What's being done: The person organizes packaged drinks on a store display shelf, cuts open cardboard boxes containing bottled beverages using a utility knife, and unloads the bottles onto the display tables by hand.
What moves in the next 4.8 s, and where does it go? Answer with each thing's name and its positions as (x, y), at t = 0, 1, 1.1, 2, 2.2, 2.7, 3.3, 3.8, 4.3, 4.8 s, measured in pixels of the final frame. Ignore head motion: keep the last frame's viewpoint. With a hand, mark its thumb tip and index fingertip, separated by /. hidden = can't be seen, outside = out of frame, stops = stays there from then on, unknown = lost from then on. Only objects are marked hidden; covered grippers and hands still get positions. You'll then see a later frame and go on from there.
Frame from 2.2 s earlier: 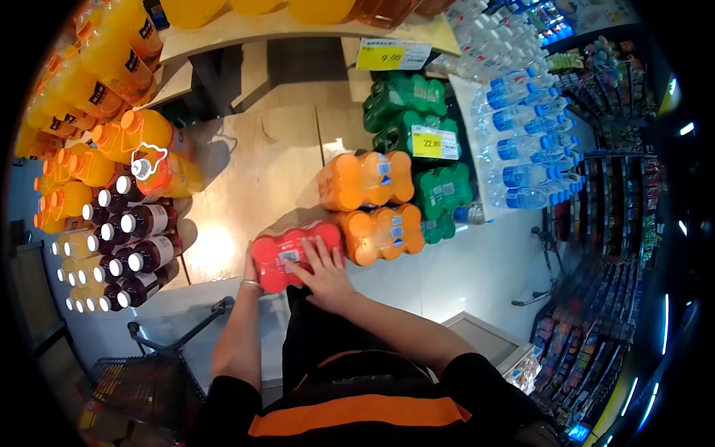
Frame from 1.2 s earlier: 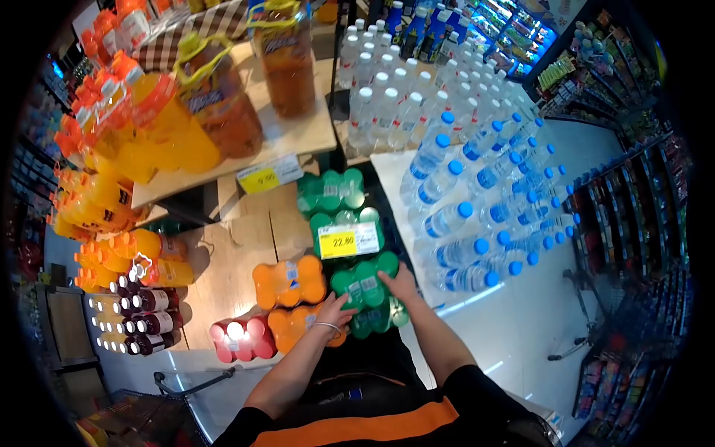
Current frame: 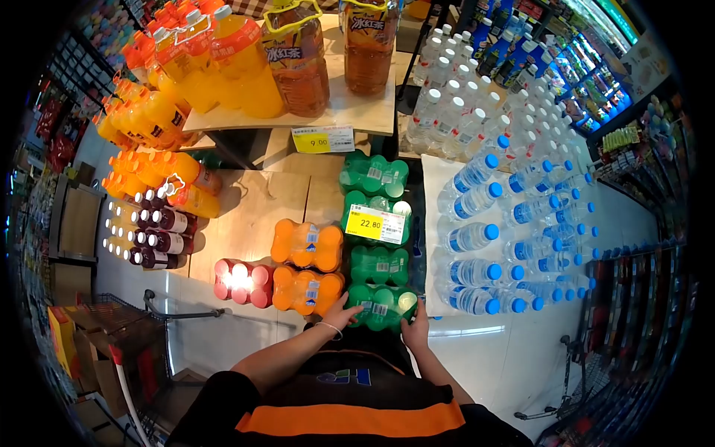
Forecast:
green can pack with price label: (377, 219) (378, 218) (378, 218) (380, 264) stops
left hand: (362, 307)/(347, 295) (360, 214)/(353, 207) (359, 214)/(353, 209) (359, 268)/(344, 252) (355, 272)/(342, 255) (297, 360)/(295, 355) (261, 413)/(262, 411) (257, 425)/(261, 423) (267, 429)/(270, 427) (257, 431)/(260, 429)
right hand: (402, 319)/(420, 298) (392, 223)/(404, 219) (393, 223)/(406, 219) (400, 274)/(421, 246) (398, 274)/(418, 245) (371, 337)/(361, 304) (319, 380)/(310, 367) (292, 386)/(294, 378) (274, 388)/(277, 381) (302, 391)/(306, 383)

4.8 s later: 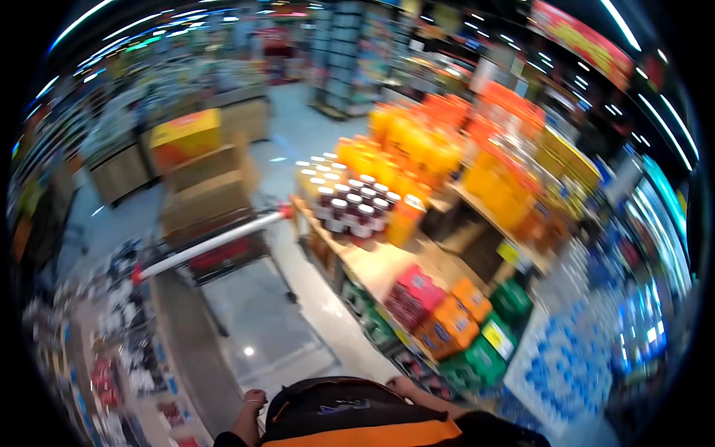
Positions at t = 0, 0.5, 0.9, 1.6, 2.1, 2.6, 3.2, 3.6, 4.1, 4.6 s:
shopping cart: (210, 218) (210, 218) (208, 218) (212, 222) (219, 216) (216, 224) (213, 233) (215, 233) (217, 220) (218, 202)
large orange juice bottle with white cap: (406, 218) (406, 218) (406, 218) (406, 218) (403, 218) (395, 229) (365, 241) (360, 243) (361, 234) (361, 235)
left hand: (266, 392)/(267, 394) (229, 280)/(218, 259) (212, 263)/(202, 237) (259, 239)/(243, 230) (266, 231)/(256, 227) (261, 230)/(255, 222) (260, 230)/(253, 218) (260, 229)/(253, 217) (281, 227)/(271, 216) (292, 222)/(281, 214)
right hand: (385, 386)/(387, 385) (412, 413)/(415, 413) (403, 403)/(405, 402) (415, 356)/(415, 360) (403, 206)/(412, 193) (393, 217)/(398, 209) (360, 222)/(367, 215) (358, 223)/(366, 218) (376, 214)/(383, 205) (510, 154)/(523, 150)

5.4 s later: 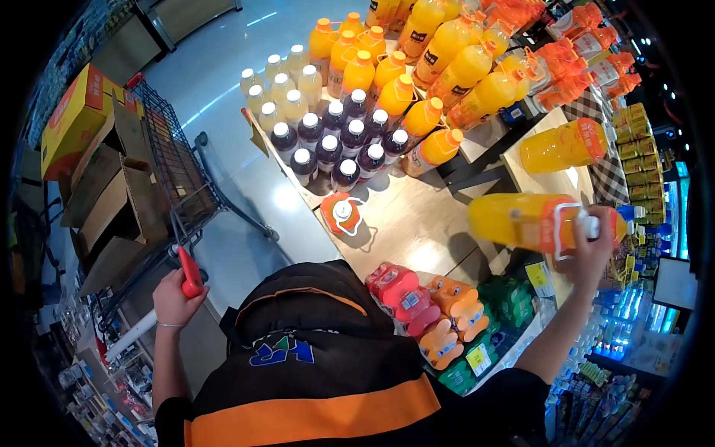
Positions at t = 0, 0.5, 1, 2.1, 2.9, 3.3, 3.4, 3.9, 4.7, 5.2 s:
shopping cart: (140, 207) (134, 223) (129, 220) (127, 223) (125, 231) (128, 234) (129, 233) (128, 232) (134, 220) (138, 191)
large orange juice bottle with white cap: (341, 213) (341, 213) (341, 213) (351, 240) stops
large orange juice bottle with white cap: (530, 222) (377, 263) (377, 267) (377, 273) stops
dark purple juice bottle: (345, 174) (345, 174) (345, 174) (345, 174) (332, 186) (311, 191) (311, 191) stops
left hand: (205, 292)/(188, 274) (202, 291)/(187, 276) (203, 290)/(184, 275) (200, 284)/(182, 268) (195, 284)/(178, 267) (196, 284)/(178, 267) (196, 283)/(178, 266) (195, 281)/(177, 265) (196, 281)/(179, 266) (203, 290)/(185, 268)
right hand: (576, 217)/(583, 216) (380, 266)/(392, 257) (378, 282)/(390, 267) (353, 248)/(355, 227) (327, 186)/(330, 172) (307, 190)/(309, 175) (307, 190)/(309, 173) (315, 193)/(320, 173) (370, 158)/(384, 143) (466, 264)/(469, 263)

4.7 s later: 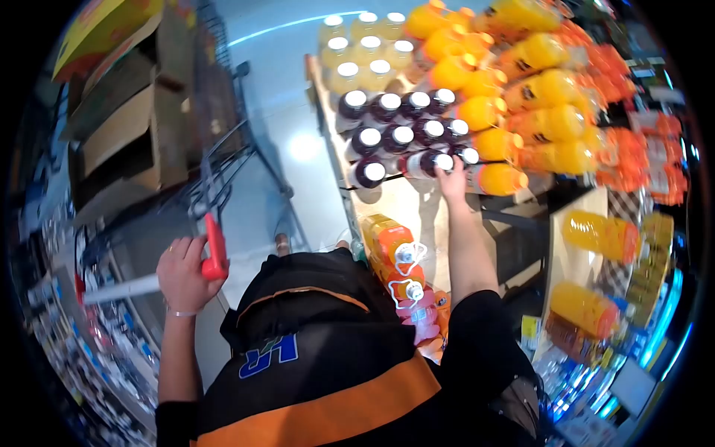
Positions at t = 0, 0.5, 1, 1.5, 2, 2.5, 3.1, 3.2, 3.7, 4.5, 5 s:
shopping cart: (151, 156) (177, 129) (163, 137) stops
large orange juice bottle with white cap: (585, 310) (585, 310) (585, 310) (585, 310) (585, 310) (592, 314) (569, 310) (548, 296) (411, 224) (388, 208) (388, 208)
left hand: (223, 263)/(204, 239) (229, 275)/(213, 246) (392, 244)/(385, 229) (397, 219)/(395, 233) (393, 218)/(392, 235) (359, 215)/(345, 212) (345, 234)/(335, 232) (363, 228)/(350, 223) (368, 200)/(372, 209) (365, 200)/(363, 208) (276, 227)/(272, 229)
right hand: (435, 166)/(453, 156) (483, 302)/(485, 301) (384, 348)/(387, 345) (398, 322)/(434, 310) (409, 300)/(430, 288) (619, 338)/(632, 341) (612, 326)/(614, 331) (603, 319)/(604, 325) (445, 235)/(455, 240) (418, 214)/(438, 203) (643, 237)/(649, 242)

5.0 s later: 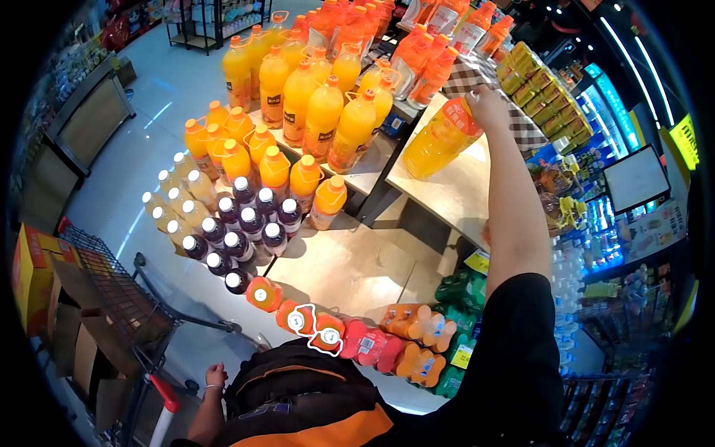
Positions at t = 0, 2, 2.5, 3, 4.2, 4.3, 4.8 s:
shopping cart: (95, 335) (95, 335) (95, 335) (95, 335) (95, 335) (95, 335) (97, 385)
large orange juice bottle with white cap: (444, 136) (292, 267) stops
yellow and white price tag: hidden (475, 144) hidden hidden (92, 342) (114, 355) (113, 359)

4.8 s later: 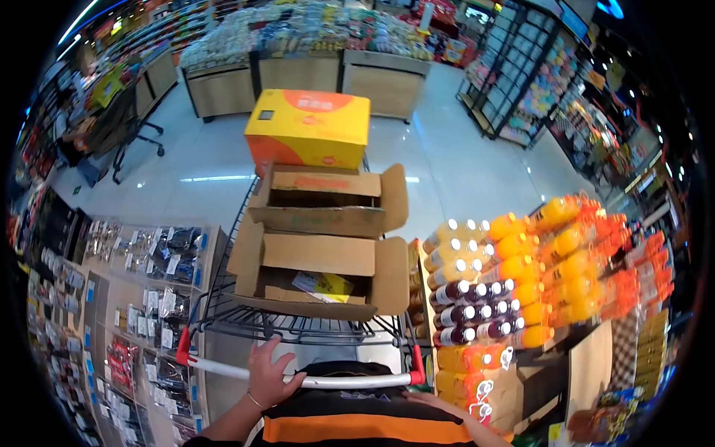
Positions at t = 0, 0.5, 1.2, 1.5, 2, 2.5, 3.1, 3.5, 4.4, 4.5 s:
shopping cart: (311, 285) (313, 296) (317, 279) (323, 251) (327, 202) (359, 156) (347, 122) (307, 104) (348, 90) (348, 90)
yellow utility knife: hidden hidden hidden (380, 346) (430, 342) (450, 276) (417, 264) (394, 242) (412, 200) (406, 189)
left hand: (301, 373)/(292, 352) (304, 376)/(303, 367) (313, 344)/(319, 328) (319, 324)/(321, 316) (317, 267)/(316, 259) (424, 221)/(409, 205) (381, 185)/(371, 176) (276, 176)/(275, 169) (310, 118)/(307, 115) (324, 113)/(322, 111)
right hand: (407, 398)/(402, 395) (400, 383)/(402, 381) (388, 358)/(394, 357) (386, 353)/(391, 349) (426, 359)/(426, 347) (456, 276)/(446, 275) (416, 268)/(414, 262) (387, 246)/(388, 241) (407, 204)/(405, 204) (406, 196)/(403, 196)

